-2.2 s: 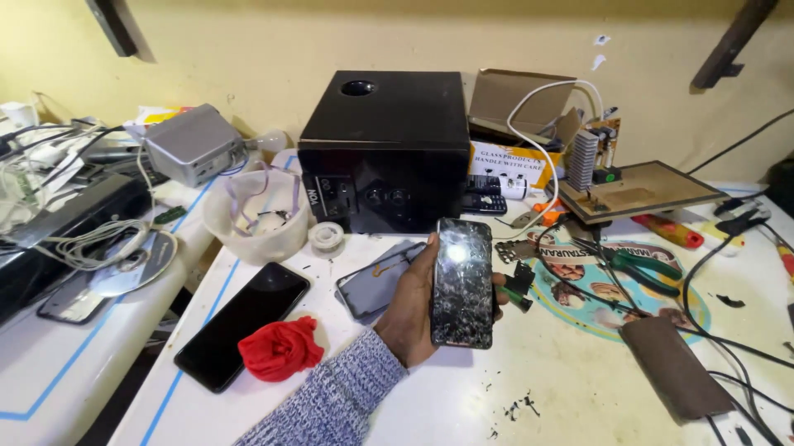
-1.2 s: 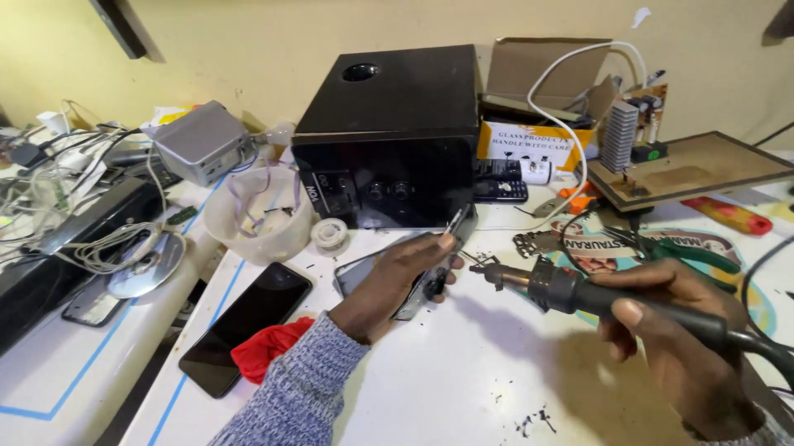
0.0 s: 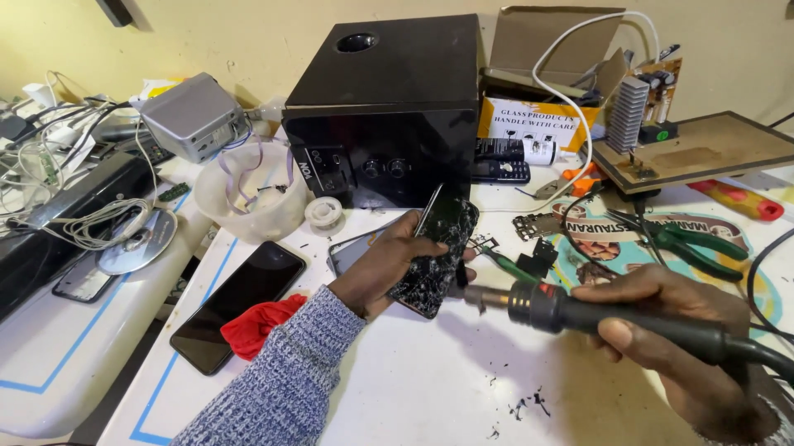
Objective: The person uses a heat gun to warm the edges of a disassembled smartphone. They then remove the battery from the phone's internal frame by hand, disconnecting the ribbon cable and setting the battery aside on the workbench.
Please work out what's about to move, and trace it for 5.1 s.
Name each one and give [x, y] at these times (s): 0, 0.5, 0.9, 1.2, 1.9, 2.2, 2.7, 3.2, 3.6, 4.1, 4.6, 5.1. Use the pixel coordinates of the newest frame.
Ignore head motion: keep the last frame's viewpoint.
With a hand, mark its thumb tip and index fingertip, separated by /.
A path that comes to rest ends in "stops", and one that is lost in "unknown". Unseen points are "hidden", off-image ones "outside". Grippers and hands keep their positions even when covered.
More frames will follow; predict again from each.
disassembled smartphone: [437, 254] [446, 269] [457, 257] [471, 269] [491, 326] [478, 324] [481, 281] [510, 302] [483, 274] [427, 204] [444, 216] [446, 216]
black heat gun: [595, 318] [622, 289] [642, 276] [675, 250] [678, 261] [664, 242] [603, 259] [601, 261] [635, 253] [655, 242] [620, 321] [622, 301]
white-backed phone screen panel: hidden hidden hidden hidden hidden [487, 358] [523, 309] [544, 318] [557, 261] [507, 336] stops
left hand: [443, 249]/[452, 222] [449, 231]/[411, 256] [455, 258]/[430, 262] [462, 279]/[478, 256] [490, 369]/[494, 297] [483, 358]/[482, 283] [491, 290]/[495, 261] [520, 313]/[513, 267] [493, 302]/[482, 240] [405, 199]/[438, 178] [438, 226]/[450, 205] [452, 250]/[448, 204]
right hand: [610, 318]/[587, 287] [633, 300]/[622, 274] [657, 287]/[644, 263] [707, 265]/[688, 244] [707, 267]/[692, 245] [694, 256]/[676, 228] [577, 294]/[591, 243] [538, 325]/[589, 259] [562, 286]/[619, 245] [660, 263]/[661, 226] [627, 329]/[622, 286] [624, 325]/[622, 283]

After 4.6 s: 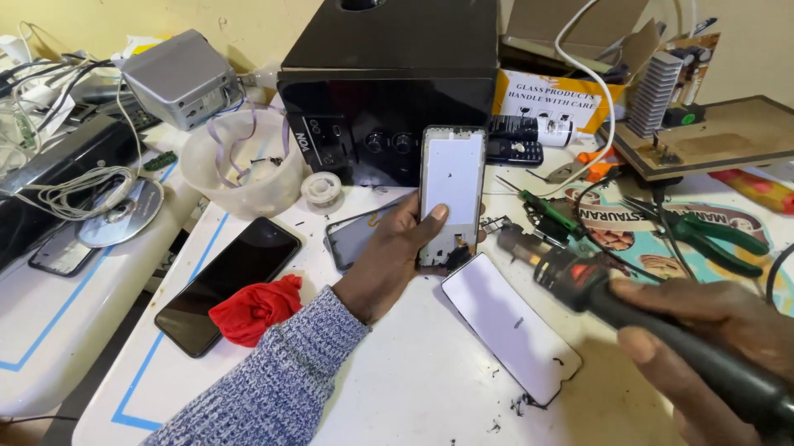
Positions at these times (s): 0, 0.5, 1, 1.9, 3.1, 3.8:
disassembled smartphone: [450, 198] [452, 199] [459, 198] [454, 200] [446, 201] [478, 187]
black heat gun: [639, 320] [644, 300] [607, 307] [633, 288] [621, 333] [660, 257]
left hand: [444, 210]/[456, 187] [458, 236]/[454, 185] [460, 224]/[468, 195] [438, 196]/[471, 212] [444, 203]/[467, 203] [456, 188]/[491, 184]
right hand: [647, 330]/[643, 282] [646, 326]/[645, 279] [621, 327]/[628, 269] [630, 328]/[634, 273] [633, 346]/[623, 294] [650, 316]/[662, 241]

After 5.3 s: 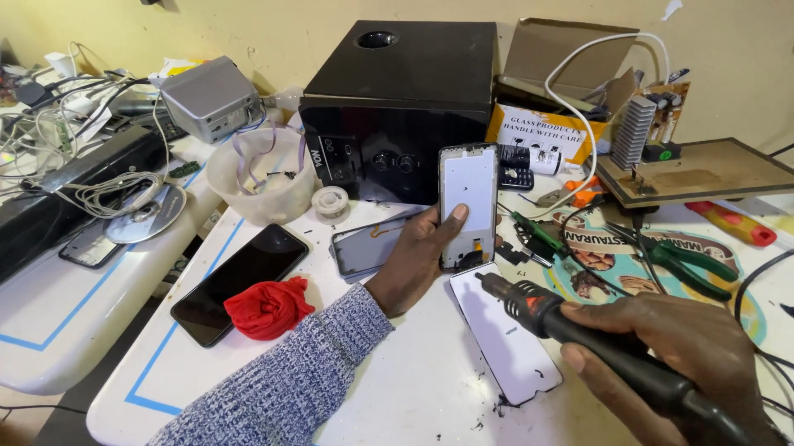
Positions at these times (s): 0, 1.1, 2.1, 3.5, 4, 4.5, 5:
black heat gun: [583, 337] [581, 295] [598, 322] [572, 301] [566, 328] [564, 304] [594, 297]
left hand: [464, 210]/[484, 199] [440, 194]/[483, 194] stops
right hand: [572, 344]/[573, 307] [571, 324]/[584, 274] [600, 332]/[596, 279] [563, 328]/[576, 280] [563, 337]/[570, 291] [563, 330]/[578, 277] [591, 317]/[597, 267]

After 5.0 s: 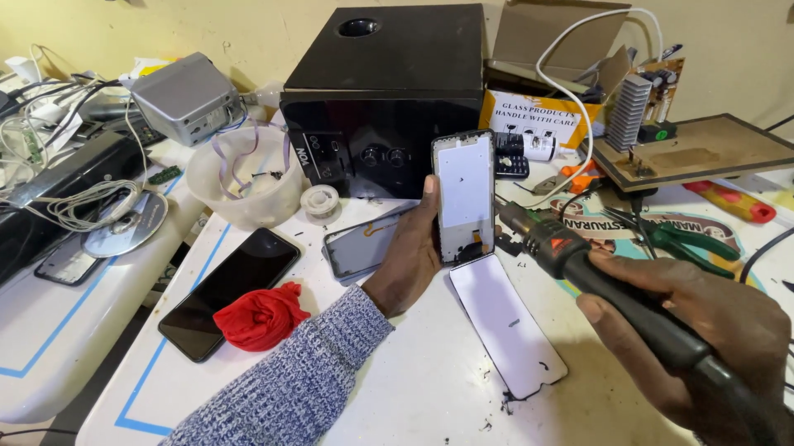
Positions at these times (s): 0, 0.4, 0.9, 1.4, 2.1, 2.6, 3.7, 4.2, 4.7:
black heat gun: [602, 285] [582, 320] [583, 309] [600, 287] [571, 302] [592, 297] [613, 289] [609, 291] [605, 303]
right hand: [599, 306]/[603, 254] [577, 331]/[579, 282] [578, 330]/[578, 280] [593, 326]/[592, 263] [567, 337]/[585, 273] [587, 318]/[599, 268] [601, 312]/[611, 269] [601, 307]/[613, 262] [596, 315]/[603, 272]

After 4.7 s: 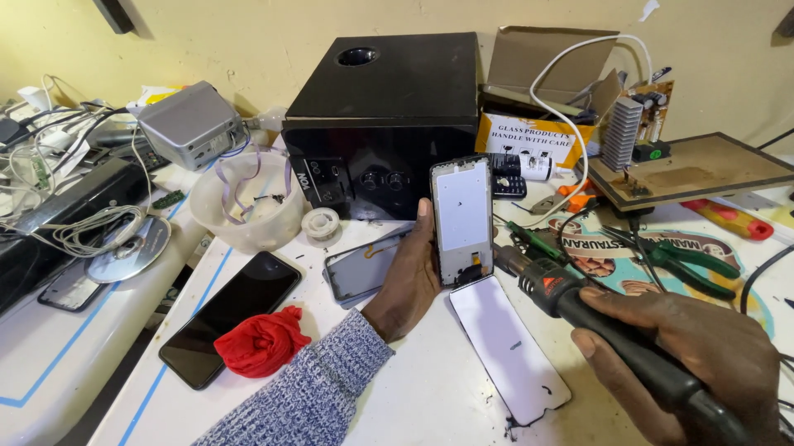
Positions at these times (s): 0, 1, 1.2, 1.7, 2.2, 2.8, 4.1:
black heat gun: [595, 320] [599, 303] [567, 323] [597, 316] [568, 350] [573, 315] [591, 328]
right hand: [587, 332]/[593, 289] [596, 332]/[597, 283] [571, 343]/[591, 291] [593, 329]/[603, 286] [561, 367]/[556, 320] [568, 345]/[581, 292] [584, 337]/[590, 296]

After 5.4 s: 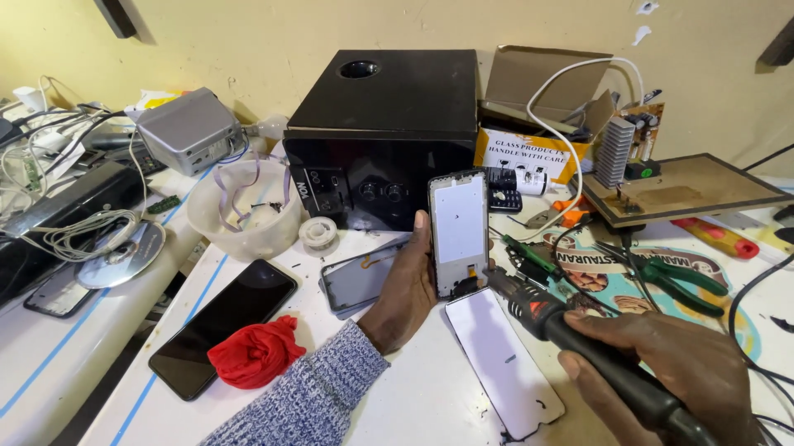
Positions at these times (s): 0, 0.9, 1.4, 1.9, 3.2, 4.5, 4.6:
black heat gun: [577, 341] [567, 315] [574, 321] [569, 351] [599, 354] [574, 358] [565, 356]
left hand: [419, 218]/[471, 210] [420, 218]/[473, 209] [418, 218]/[469, 208] [418, 219]/[475, 214] [452, 233]/[471, 224] [424, 223]/[465, 210] [424, 223]/[468, 212]
right hand: [567, 355]/[571, 315] [565, 341]/[581, 287] [575, 332]/[590, 287] [554, 375]/[551, 329] [584, 364]/[587, 331] [570, 371]/[569, 335] [558, 374]/[555, 331]

